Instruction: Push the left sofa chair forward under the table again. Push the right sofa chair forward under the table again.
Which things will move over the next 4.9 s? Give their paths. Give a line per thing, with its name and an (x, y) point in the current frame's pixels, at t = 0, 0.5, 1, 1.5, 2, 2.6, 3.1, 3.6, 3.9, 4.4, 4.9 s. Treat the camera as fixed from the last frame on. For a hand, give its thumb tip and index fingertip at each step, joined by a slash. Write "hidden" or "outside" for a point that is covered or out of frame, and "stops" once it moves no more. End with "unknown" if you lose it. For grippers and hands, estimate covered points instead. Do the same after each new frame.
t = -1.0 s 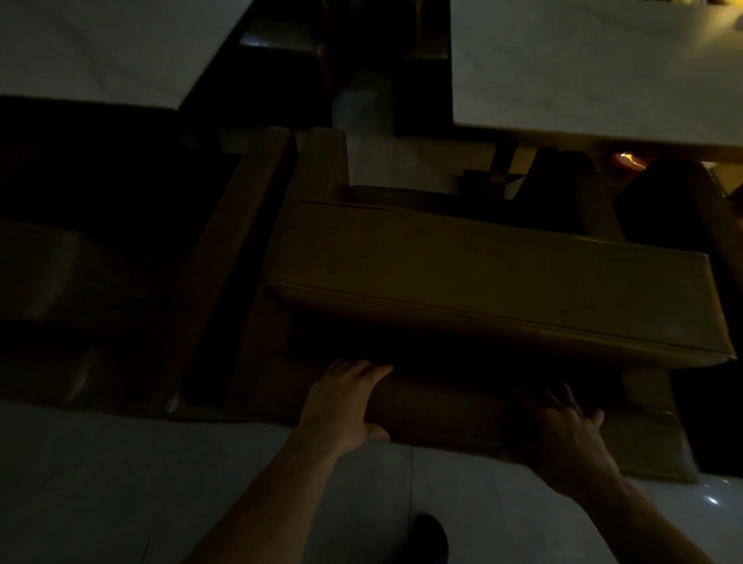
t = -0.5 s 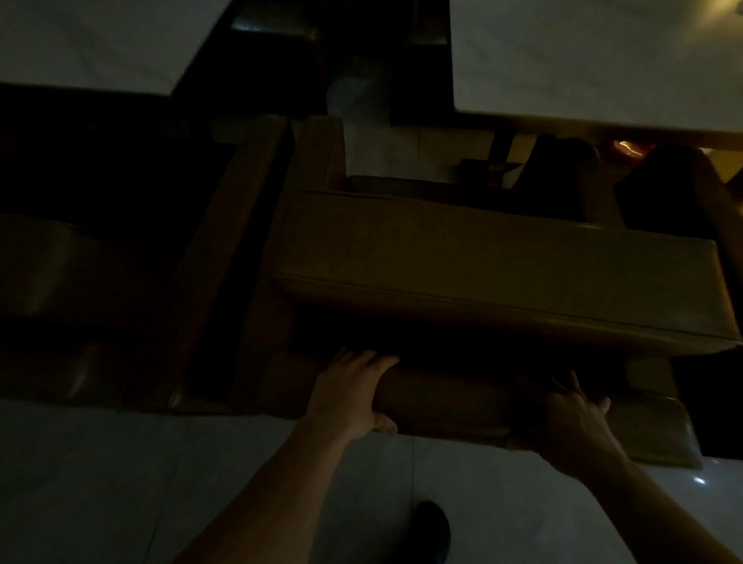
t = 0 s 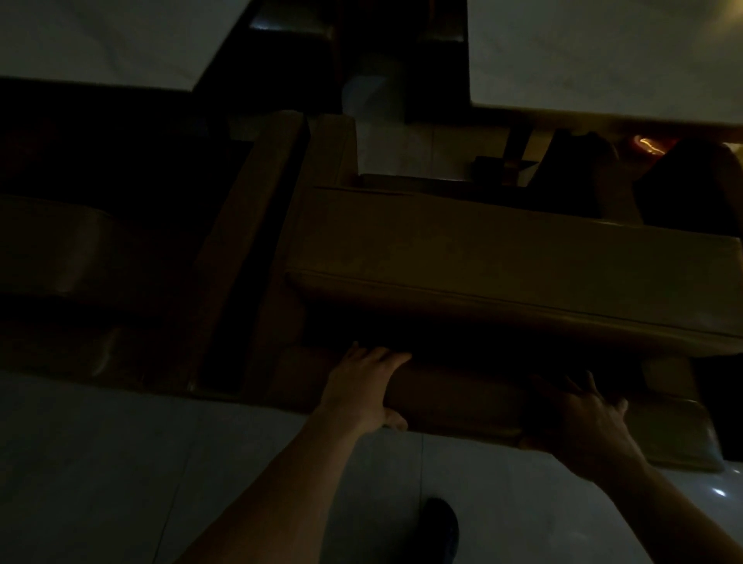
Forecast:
brown leather sofa chair: (493, 277) (493, 279) (487, 278) (498, 275) (410, 257) stops
brown leather sofa chair: (708, 203) (708, 203) (708, 203) (708, 203) (708, 203) (708, 203) (708, 203) (708, 203) (708, 203) outside outside
left hand: (410, 421)/(412, 347) (409, 422)/(411, 346) (413, 420)/(414, 344) (482, 433)/(449, 359) (716, 481)/(621, 327) outside outside outside outside outside outside
right hand: (518, 441)/(528, 365) (513, 440)/(527, 361) (518, 438)/(529, 361) (568, 438)/(560, 394) outside outside outside outside outside outside outside

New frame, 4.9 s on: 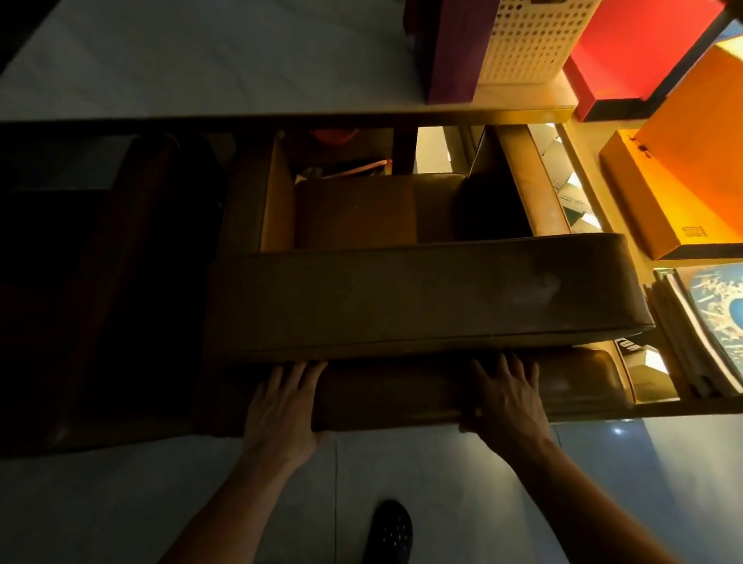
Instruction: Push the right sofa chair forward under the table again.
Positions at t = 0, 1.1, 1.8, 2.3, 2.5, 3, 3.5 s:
brown leather sofa chair: (412, 291) (383, 309) (368, 300) (370, 292) (371, 290) (369, 294) (355, 297)
left hand: (342, 427)/(324, 355) (232, 486)/(224, 414) (216, 466)/(209, 392) (217, 457)/(207, 385) (219, 459)/(205, 387) (218, 451)/(208, 384) (216, 457)/(206, 384)
right hand: (456, 428)/(463, 354) (368, 480)/(378, 400) (351, 460)/(356, 384) (352, 454)/(359, 379) (350, 452)/(360, 378) (347, 447)/(360, 376) (338, 454)/(356, 378)

